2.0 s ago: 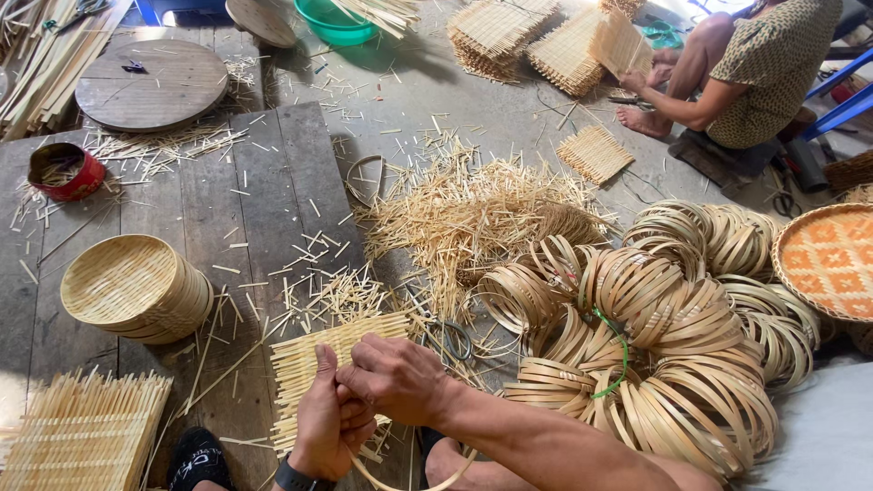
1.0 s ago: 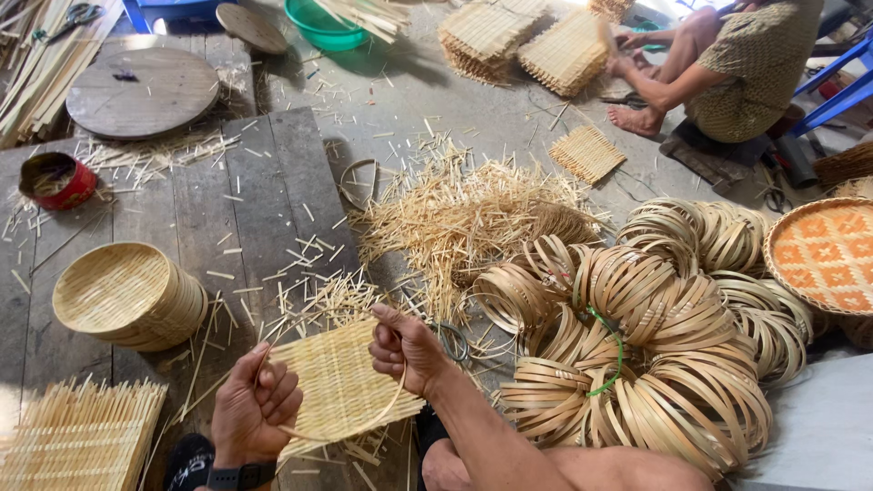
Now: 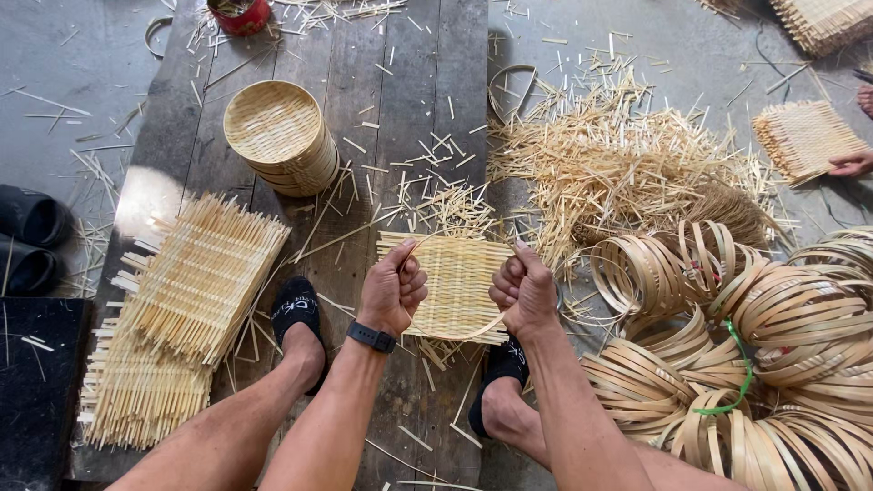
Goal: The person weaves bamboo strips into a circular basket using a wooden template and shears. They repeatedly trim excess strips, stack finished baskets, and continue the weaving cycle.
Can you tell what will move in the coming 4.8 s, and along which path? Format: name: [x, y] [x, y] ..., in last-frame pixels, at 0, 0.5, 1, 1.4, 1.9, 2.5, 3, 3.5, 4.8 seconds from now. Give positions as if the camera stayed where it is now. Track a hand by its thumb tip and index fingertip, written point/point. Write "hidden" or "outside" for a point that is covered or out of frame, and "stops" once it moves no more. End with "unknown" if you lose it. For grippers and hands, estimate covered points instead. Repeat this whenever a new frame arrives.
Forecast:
woven bamboo mat (basket body): [453, 286] [453, 286] [453, 286] [453, 286] [453, 286] [431, 279] [445, 250] [439, 253] [442, 269]
bamboo rim hoop: [454, 289] [445, 289] [444, 296] [443, 298] [439, 301] [434, 295] [446, 280] [440, 282] [438, 294]
left hand: [407, 241]/[406, 266] [404, 272]/[400, 268] [402, 286]/[399, 279] [405, 294]/[400, 290] [400, 295]/[396, 290] [405, 271]/[403, 264] [435, 251]/[435, 248] [435, 244]/[433, 248] [434, 250]/[427, 259]
right hand: [519, 243]/[523, 274] [488, 285]/[490, 279] [485, 292]/[488, 285] [483, 287]/[485, 283] [479, 287]/[481, 283] [447, 309]/[460, 268] [425, 309]/[427, 267] [444, 245]/[442, 242] [448, 247]/[451, 274]

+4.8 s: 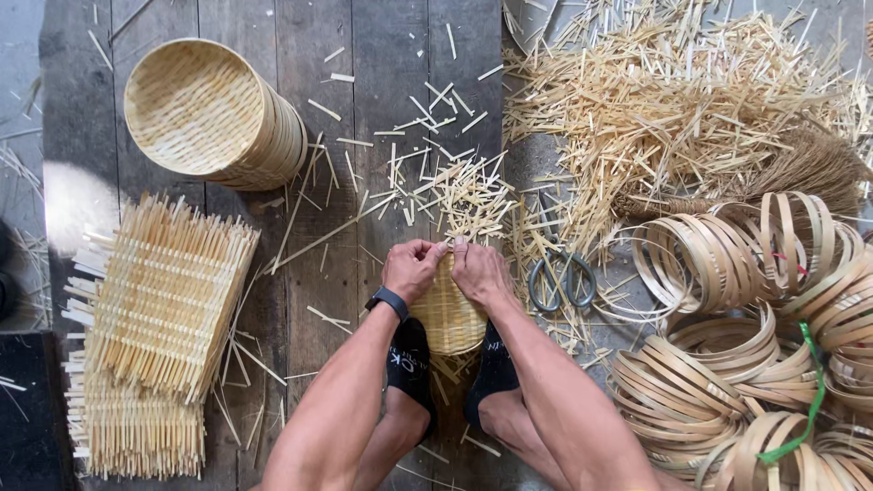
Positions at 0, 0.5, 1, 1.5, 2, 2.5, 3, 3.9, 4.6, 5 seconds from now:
woven bamboo mat (basket body): [449, 306] [451, 310] [452, 315] [448, 314] [447, 324] [453, 323] [448, 319] [471, 300] [469, 308] [469, 295]
round wooden template with block handle: hidden hidden hidden hidden hidden [457, 324] [456, 319] [479, 304] [478, 313] [478, 301]
metal shears: [558, 267] [558, 267] [558, 267] [558, 267] [558, 267] [558, 267] [538, 279] [534, 308] [556, 338] [548, 330]
left hand: [441, 250]/[434, 257] [402, 281]/[398, 278] [413, 288]/[413, 290] [411, 256]/[412, 278] [460, 308]/[430, 262] [437, 381]/[451, 361] [479, 335]/[430, 290] [505, 328]/[449, 281] stops
right hand: [458, 242]/[464, 273] [418, 265]/[433, 264] [429, 254]/[442, 267] [451, 248]/[457, 279] [556, 257]/[546, 258] [579, 342]/[586, 332] [540, 309]/[554, 292] [535, 334]/[564, 312] [541, 350]/[550, 364] [534, 355]/[548, 377]

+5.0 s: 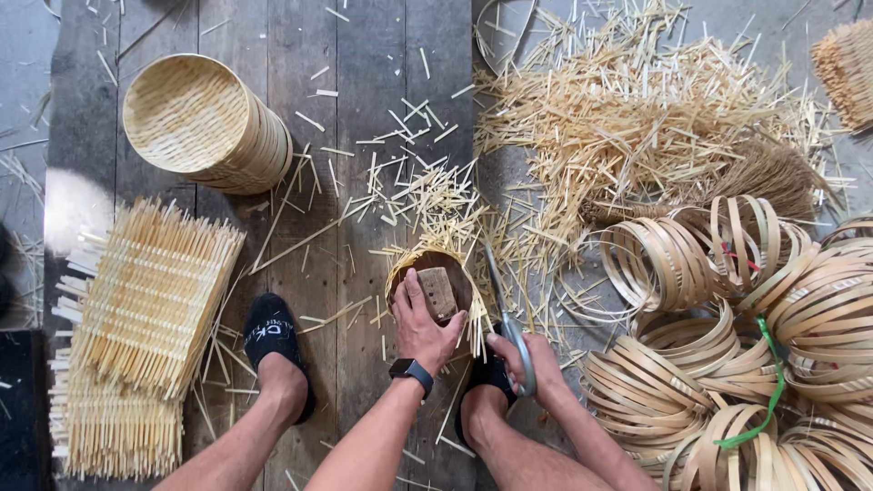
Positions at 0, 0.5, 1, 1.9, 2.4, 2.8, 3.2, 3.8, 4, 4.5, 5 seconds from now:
woven bamboo mat (basket body): [431, 288] [430, 293] [431, 296] [429, 302] [427, 308] [425, 311] [422, 302] [431, 305] [428, 304] [426, 309] [421, 311]
round wooden template with block handle: [435, 291] [433, 296] [433, 298] [435, 304] [432, 307] [431, 311] [426, 302] [434, 309] [430, 306] [429, 312] [424, 311]
metal shears: [506, 321] [495, 301] [500, 296] [489, 286] [489, 283] [486, 283] [490, 284] [491, 285] [503, 294] stops
left hand: [462, 320]/[406, 273] [462, 316]/[404, 275] [455, 325]/[420, 268] [435, 334]/[430, 271] [432, 334]/[438, 276] [428, 341]/[450, 286] [448, 330]/[403, 277] [430, 343]/[438, 279] [438, 338]/[413, 271] [427, 342]/[426, 279] [451, 336]/[434, 287]
right hand: [493, 345]/[508, 367] [510, 325]/[528, 312] [516, 305]/[528, 301] [516, 303]/[524, 290] [515, 288]/[523, 284] [510, 295]/[520, 283] [509, 302]/[528, 286] [510, 293]/[521, 287] [521, 292]/[530, 294] [516, 300]/[527, 295] [511, 308]/[523, 298]

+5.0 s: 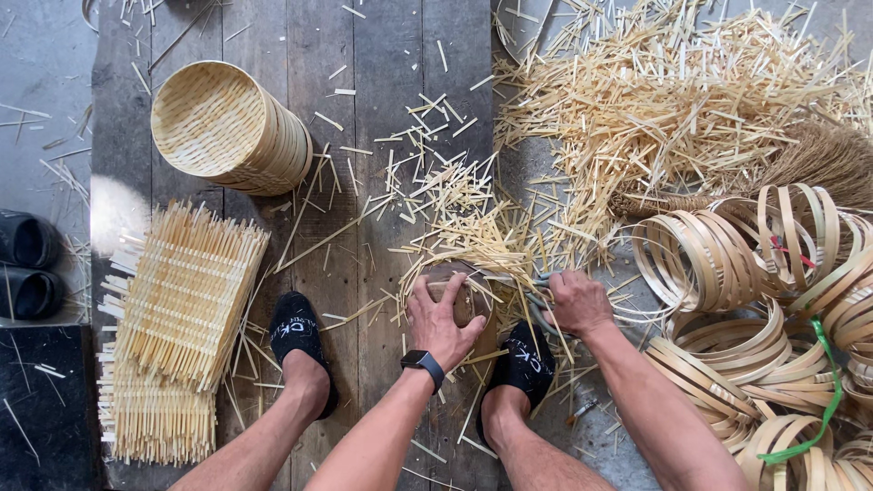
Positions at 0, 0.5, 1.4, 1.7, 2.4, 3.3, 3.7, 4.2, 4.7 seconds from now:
woven bamboo mat (basket body): [449, 300] [445, 300] [460, 305] [465, 315] [472, 315] [474, 308] [473, 308] [469, 295] [489, 266]
round wooden template with block handle: [452, 300] [449, 300] [461, 305] [465, 317] [474, 315] [474, 308] [476, 312] [494, 304] [512, 279]
metal shears: [529, 285] [529, 285] [580, 223] stops
left hand: [480, 326]/[462, 276] [463, 346]/[474, 298] [455, 278]/[422, 255] [464, 282]/[449, 269] [457, 272]/[447, 258] [433, 311]/[436, 313] [464, 333]/[465, 329] [457, 285]/[454, 271] [471, 252]/[465, 246]
right hand: [545, 297]/[558, 287] [545, 297]/[561, 283] [541, 270]/[575, 252] [492, 300]/[497, 287] [522, 268]/[521, 276] [511, 318]/[506, 318] [507, 326]/[508, 333] [492, 316]/[521, 280] [486, 300]/[530, 272]

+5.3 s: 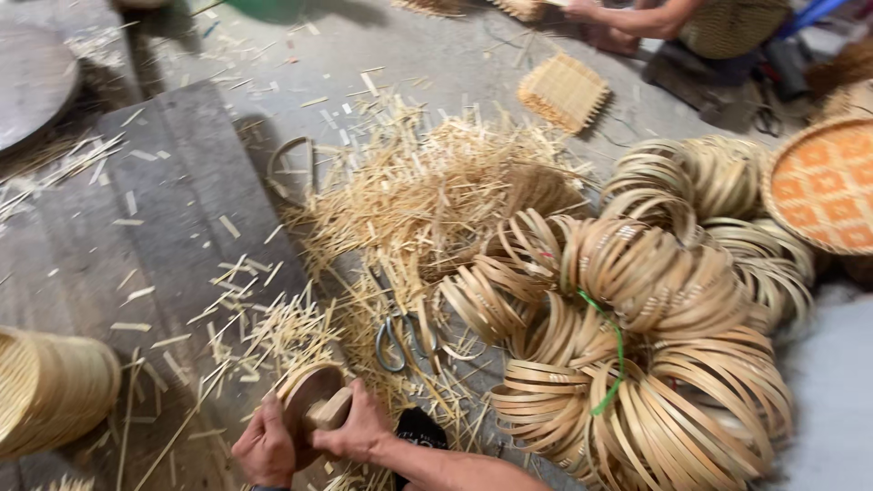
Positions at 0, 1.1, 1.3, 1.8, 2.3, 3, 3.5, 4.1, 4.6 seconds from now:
woven bamboo mat (basket body): [300, 406] [201, 437] [263, 430] [282, 440] [265, 414] outside outside stops
round wooden template with block handle: [319, 412] [341, 417] [357, 423] [296, 463] stops
left hand: [270, 396]/[273, 395] [224, 398]/[228, 401] [203, 418]/[205, 419] [259, 418]/[237, 414] [267, 478]/[276, 444] outside outside outside outside
right hand: [318, 435]/[345, 392] [355, 407]/[364, 402] [372, 405]/[369, 397] [365, 433]/[369, 437] [370, 430]/[370, 432] [374, 430]/[373, 429] [375, 427]/[374, 428] stops

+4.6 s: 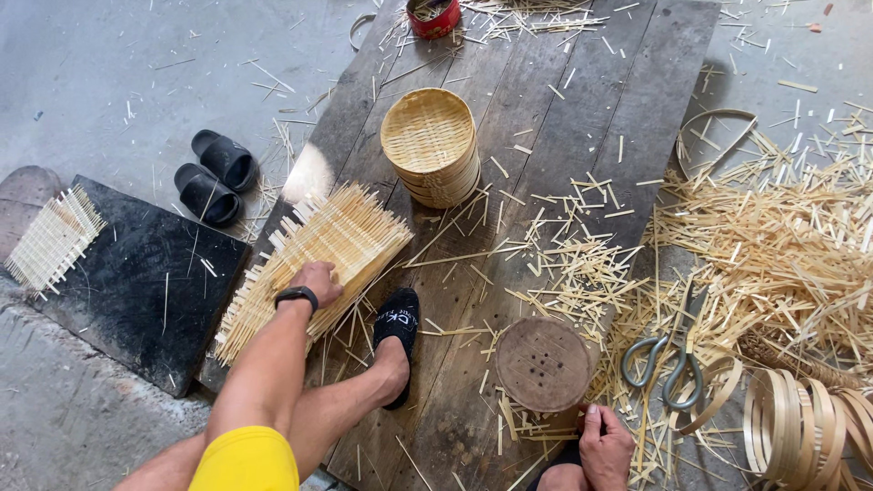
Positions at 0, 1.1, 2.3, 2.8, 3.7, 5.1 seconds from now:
square woven bamboo mat: [337, 256] [542, 364] [561, 346] stops
bamboo rim hoop: hidden hidden outside [679, 420] outside [573, 386]
left hand: [336, 286]/[330, 269] [495, 350]/[474, 312] [511, 301]/[484, 264] [641, 349]/[653, 318] [568, 336]/[549, 406] [539, 299]/[532, 323]
right hand: [592, 407]/[587, 404] [589, 386]/[592, 376] outside [736, 395]/[736, 372] [564, 412]/[568, 406] [667, 352]/[643, 372]

